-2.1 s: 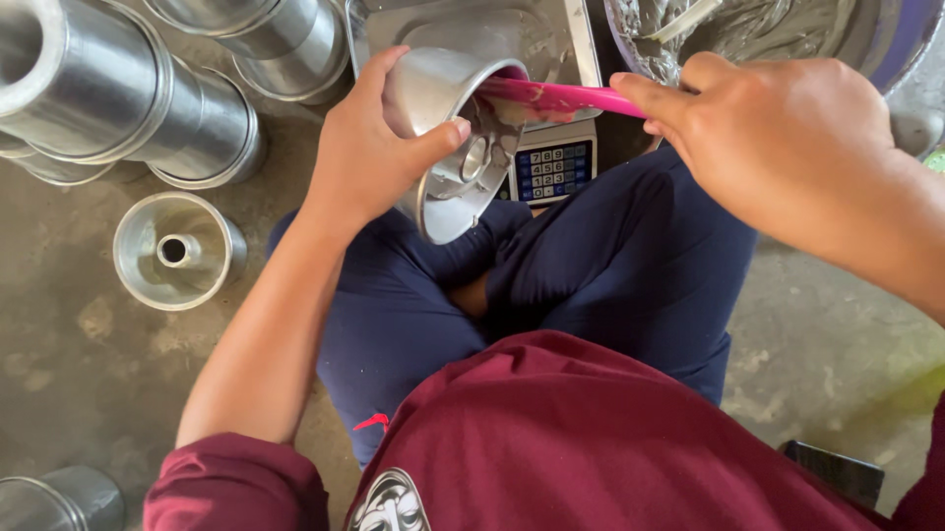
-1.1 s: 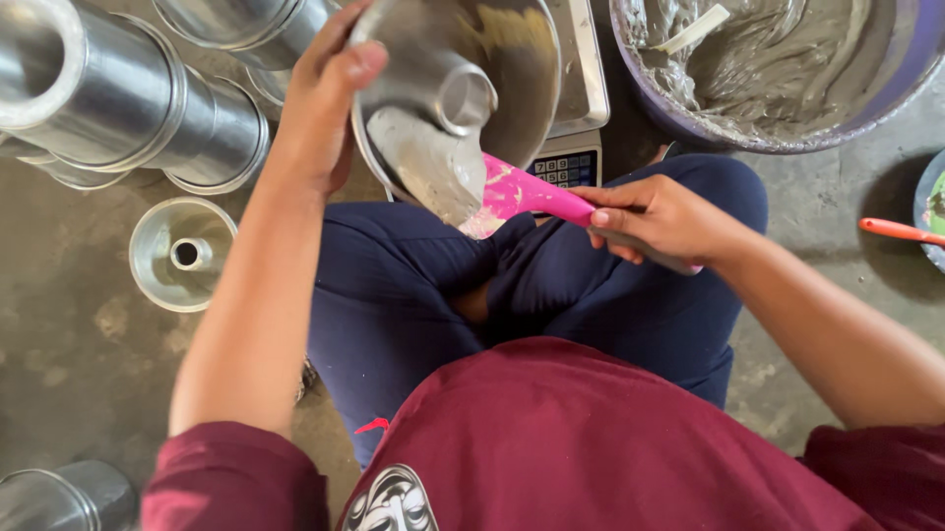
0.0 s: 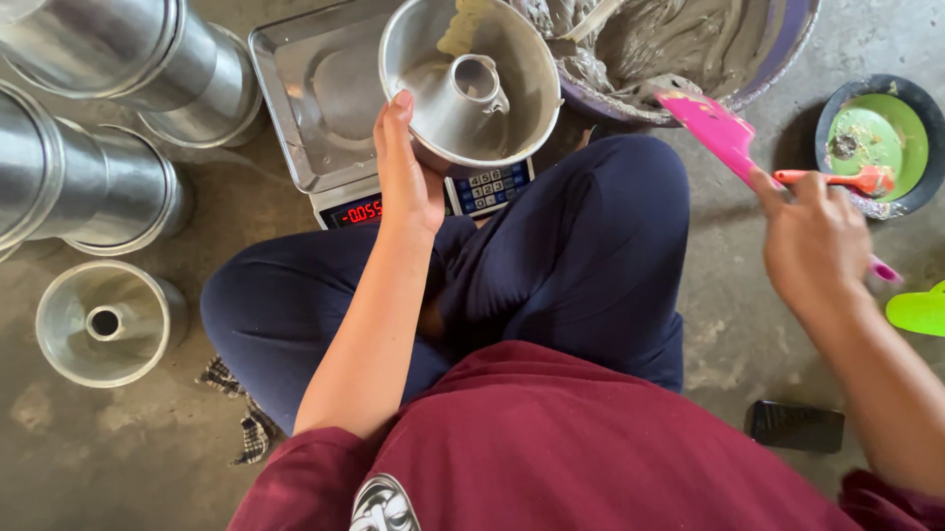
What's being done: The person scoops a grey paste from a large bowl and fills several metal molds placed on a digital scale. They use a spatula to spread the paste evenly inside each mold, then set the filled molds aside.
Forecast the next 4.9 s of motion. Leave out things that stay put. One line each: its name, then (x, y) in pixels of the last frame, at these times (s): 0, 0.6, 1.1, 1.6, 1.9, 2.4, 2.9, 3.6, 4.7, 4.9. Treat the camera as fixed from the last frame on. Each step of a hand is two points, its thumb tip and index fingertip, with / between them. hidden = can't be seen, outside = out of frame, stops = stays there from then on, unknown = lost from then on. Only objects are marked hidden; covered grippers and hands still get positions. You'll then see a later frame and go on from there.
aluminium tube cake mold: (470, 83) (469, 108) (439, 157) (429, 160) (414, 141) (364, 96) (355, 106) (385, 142) (405, 103) (452, 107)
pink spatula with grey handle: (753, 170) (647, 111) (567, 146) (565, 190) (555, 197) (527, 192) (604, 122) (528, 146) (579, 144) (742, 88)
left hand: (398, 99)/(405, 90) (416, 119)/(386, 68) (404, 142)/(378, 82) (390, 128)/(367, 91) (385, 123)/(343, 80) (327, 105)/(265, 62) (265, 157)/(301, 117) (343, 165)/(300, 100) (331, 138)/(365, 118) (374, 135)/(408, 120)
right hand: (781, 216)/(754, 186) (720, 159)/(716, 115) (628, 163)/(614, 134) (623, 199)/(606, 181) (611, 209)/(597, 194) (578, 210)/(554, 203) (650, 176)/(612, 169) (579, 182)/(573, 146) (622, 190)/(601, 189) (770, 145)/(772, 108)

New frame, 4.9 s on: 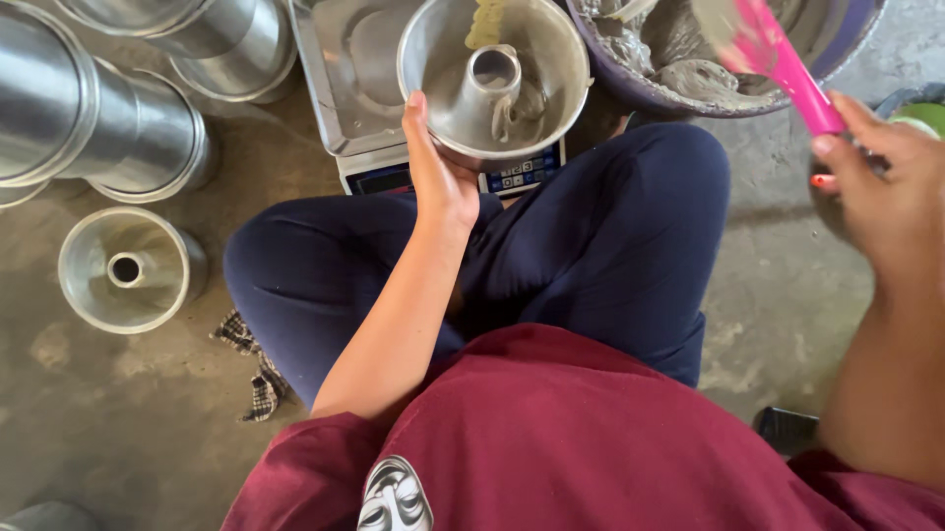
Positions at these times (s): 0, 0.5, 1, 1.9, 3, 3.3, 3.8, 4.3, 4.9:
aluminium tube cake mold: (493, 80) (515, 81) (496, 57) (451, 78) (443, 90) (455, 89) (458, 90) (447, 88) (401, 104)
pink spatula with grey handle: (797, 81) (794, 150) (737, 123) (560, 214) (606, 139) (775, 87) (785, 155) (852, 68) (586, 162)
left hand: (413, 102)/(446, 91) (439, 97)/(462, 90) (438, 111)/(444, 91) (493, 178)/(387, 122) (453, 148)/(382, 119) (449, 146)/(386, 128) (443, 144)/(386, 130) (417, 149)/(380, 119) (359, 177)/(326, 107)
right hand: (820, 142)/(826, 104) (827, 194)/(814, 161) (815, 178)/(789, 140) (586, 220)/(568, 237) (633, 180)/(607, 171) (791, 146)/(808, 114) (807, 201)/(805, 168) (832, 208)/(829, 169) (639, 215)/(626, 157)

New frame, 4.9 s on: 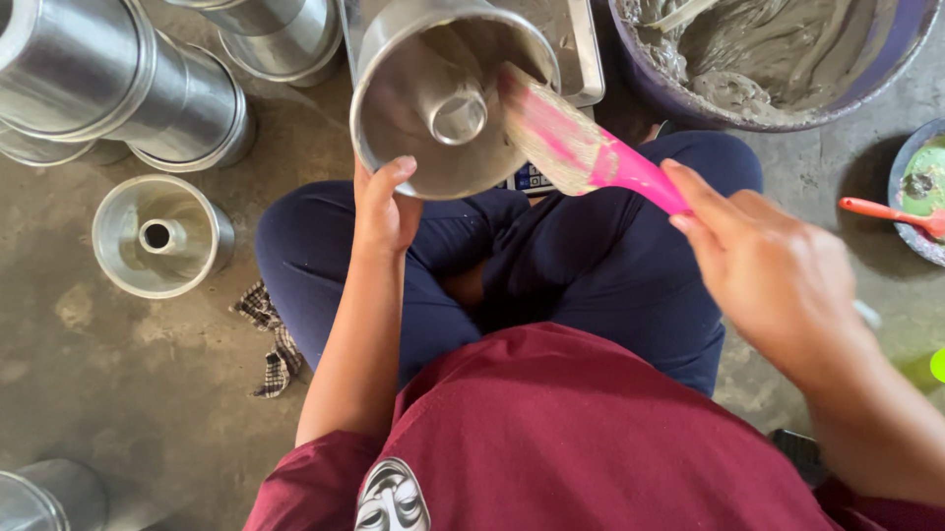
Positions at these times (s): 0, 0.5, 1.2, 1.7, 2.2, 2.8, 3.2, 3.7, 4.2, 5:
aluminium tube cake mold: (453, 100) (466, 114) (417, 153) (454, 153) (458, 118) (436, 107) (480, 94) (516, 98) (512, 97) (298, 143)
pink spatula with grey handle: (635, 171) (584, 163) (626, 131) (578, 102) (547, 113) (530, 191) (826, 95) (837, 188) outside (562, 135)
left hand: (407, 167)/(379, 97) (425, 142)/(383, 88) (343, 96)/(388, 113) (449, 103)/(402, 85) (475, 125)/(421, 33) (342, 90)/(369, 60) (398, 105)/(431, 91) (433, 105)/(464, 89) (423, 132)/(468, 99) (288, 239)/(292, 207)
right hand: (683, 228)/(676, 170) (619, 199)/(607, 165) (671, 165)/(652, 125) (598, 120)/(570, 81) (572, 132)/(561, 105) (571, 198)/(542, 186) (844, 161)/(857, 120) (865, 238)/(846, 198) outside (569, 183)/(551, 187)

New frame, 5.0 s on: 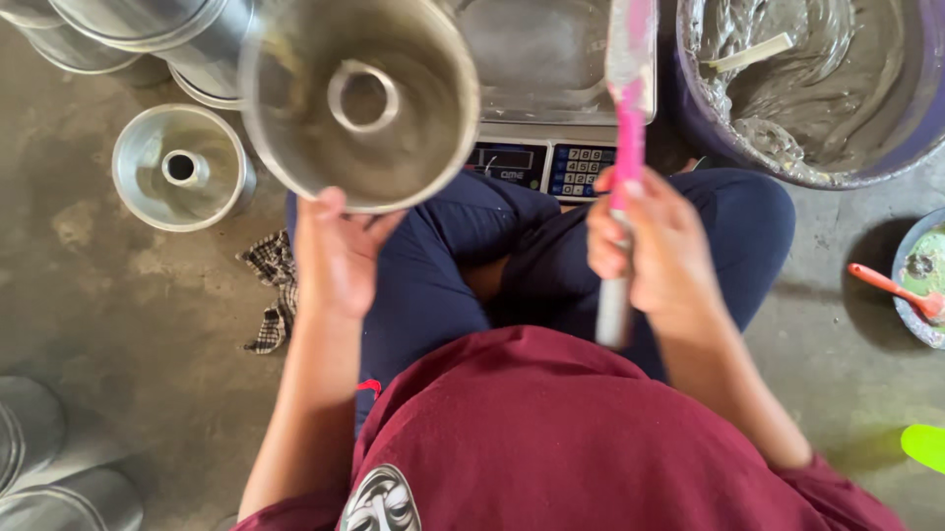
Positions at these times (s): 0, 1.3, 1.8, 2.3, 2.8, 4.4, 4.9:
aluminium tube cake mold: (182, 167) (182, 167) (182, 167) (182, 167) (268, 88) (547, 85) (547, 92)
pink spatula with grey handle: (629, 140) (536, 135) (570, 122) (577, 110) (586, 100) outside outside
cream plastic scoop spoon: (747, 55) (747, 55) (747, 55) (747, 55) (747, 55) (747, 55) (711, 70)
left hand: (332, 190)/(338, 159) outside (494, 162)/(488, 135) (185, 229)/(189, 231) (294, 197)/(296, 173) (500, 124)/(510, 122) (497, 131)/(508, 130)
right hand: (625, 189)/(605, 189) (532, 178)/(533, 188) (551, 165)/(554, 170) (556, 153)/(558, 158) (563, 143)/(565, 147) outside (740, 88)/(738, 89)

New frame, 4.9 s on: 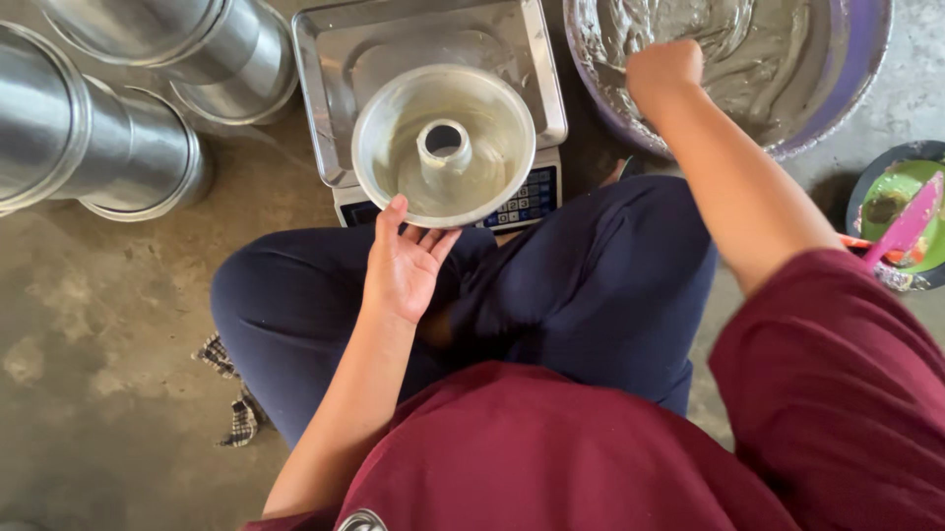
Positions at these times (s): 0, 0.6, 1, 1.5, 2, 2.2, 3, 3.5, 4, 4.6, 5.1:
aluminium tube cake mold: (443, 146) (452, 143) (461, 145) (546, 133) (602, 115) (594, 120) (523, 145) (508, 133) (551, 102) (475, 98) (438, 82)
cream plastic scoop spoon: (616, 69) (652, 92) (669, 104) outside outside outside (706, 123) (649, 96) (631, 14) (536, 23) (573, 11)
left hand: (396, 203)/(415, 189) (406, 200)/(421, 186) (417, 200)/(426, 189) (494, 162)/(490, 155) (533, 132)/(536, 132) (522, 136)/(527, 135) (451, 169)/(474, 168) (465, 180)/(461, 162) (504, 148)/(509, 146) (432, 149)/(442, 152) (462, 200)/(453, 184)
right hand: (647, 82)/(647, 82) (694, 91)/(679, 87) (701, 105)/(706, 104) (705, 13)/outside outside/(798, 5) (826, 14)/(796, 16) (753, 111)/(751, 114) (671, 101)/(666, 106) (702, 18)/(698, 15) (575, 35)/(572, 29) (575, 56)/(575, 26)

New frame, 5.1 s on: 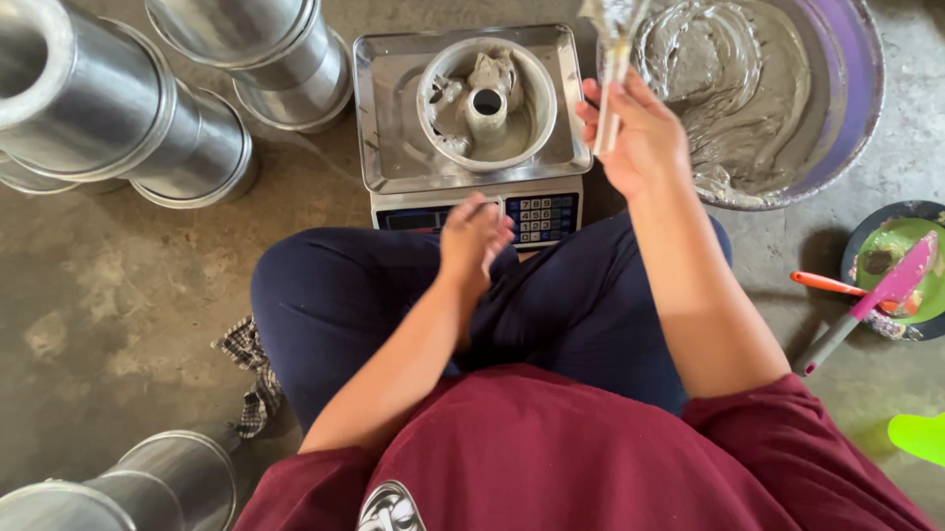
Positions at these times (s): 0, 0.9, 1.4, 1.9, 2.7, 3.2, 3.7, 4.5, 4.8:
aluminium tube cake mold: (486, 103) (486, 103) (486, 103) (484, 110) (495, 112) (494, 119) (468, 115) (459, 104) (460, 111)
cream plastic scoop spoon: (616, 52) (724, 127) (690, 115) (488, 117) (480, 45) (443, 79) (434, 74) (490, 63) (474, 68)
left hand: (492, 209)/(484, 195) (615, 188)/(617, 168) (543, 187)/(536, 176) (452, 156)/(442, 143) (437, 135)/(439, 127) (427, 120)/(431, 113) (402, 111)/(405, 106) (423, 153)/(422, 147) (406, 123)/(394, 112)
right hand: (615, 90)/(616, 64) (736, 168)/(729, 166) (715, 128)/(709, 117) (501, 86)/(506, 92) (480, 41)/(485, 24) (457, 61)/(462, 46) (456, 43)/(462, 32) (525, 55)/(527, 54) (502, 46)/(500, 51)

